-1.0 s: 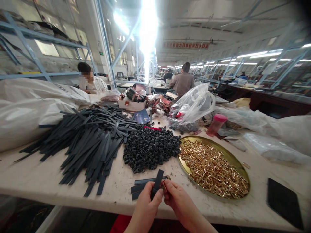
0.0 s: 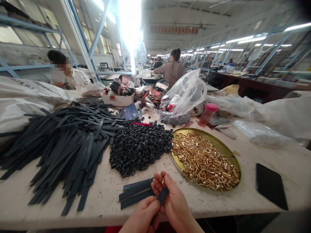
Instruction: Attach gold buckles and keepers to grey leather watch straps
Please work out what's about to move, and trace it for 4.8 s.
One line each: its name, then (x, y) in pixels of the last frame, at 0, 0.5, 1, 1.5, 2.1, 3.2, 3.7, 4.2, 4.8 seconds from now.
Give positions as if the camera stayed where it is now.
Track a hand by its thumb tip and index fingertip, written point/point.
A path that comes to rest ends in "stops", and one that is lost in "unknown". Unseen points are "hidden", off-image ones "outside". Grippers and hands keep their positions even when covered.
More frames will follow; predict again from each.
grey leather watch strap: (161, 199) (156, 208) (152, 203) (154, 200) (155, 204) (155, 199) (150, 194) (146, 190) (138, 192)
gold buckle: (163, 181) (160, 179) (153, 195) (151, 200) (150, 208) (152, 199) hidden hidden hidden
dark leather keeper loop: hidden hidden hidden hidden hidden hidden hidden (162, 151) (146, 182)
left hand: (160, 201)/(163, 211) (158, 203)/(162, 213) (158, 206)/(160, 211) (155, 205)/(153, 212) (154, 210)/(153, 220) (157, 202)/(148, 210) unknown
right hand: (165, 175)/(162, 172) (165, 174)/(161, 171) (156, 193)/(153, 189) (152, 202)/(150, 195) (156, 203)/(153, 205) (156, 199)/(157, 202) (176, 150)/(176, 153) (162, 153)/(163, 154) (148, 184)/(149, 184)

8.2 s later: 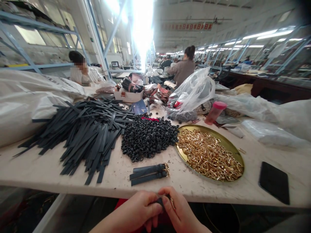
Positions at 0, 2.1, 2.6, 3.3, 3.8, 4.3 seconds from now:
grey leather watch strap: hidden hidden (117, 142) (144, 172) (144, 179) (150, 182)
dark leather keeper loop: hidden hidden hidden (156, 150) (162, 157) (167, 160)
left hand: (160, 209)/(163, 218) (100, 149)/(101, 150) (112, 149)/(114, 152) (147, 168)/(150, 171) (146, 176)/(151, 173) (152, 177)/(156, 176)

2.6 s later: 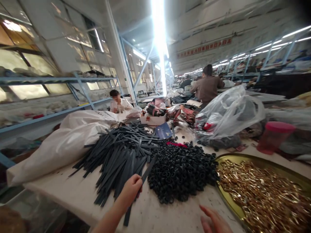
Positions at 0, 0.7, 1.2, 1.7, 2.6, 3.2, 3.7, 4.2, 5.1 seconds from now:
grey leather watch strap: (145, 175) (180, 228) outside outside outside outside outside (196, 221) outside
dark leather keeper loop: hidden (191, 191) (202, 204) (210, 212) (194, 210) outside hidden hidden hidden
left hand: (141, 183)/(142, 187) (183, 223)/(187, 227) outside/(189, 232) outside (187, 232)/(190, 232) outside outside (199, 223)/outside outside

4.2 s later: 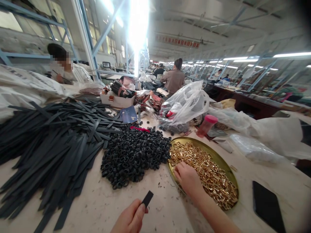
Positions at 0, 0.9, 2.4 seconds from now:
grey leather watch strap: (145, 202) (144, 228) outside
left hand: (147, 203)/(148, 212) outside outside
right hand: (175, 171)/(176, 175) (152, 231)/(152, 223) outside

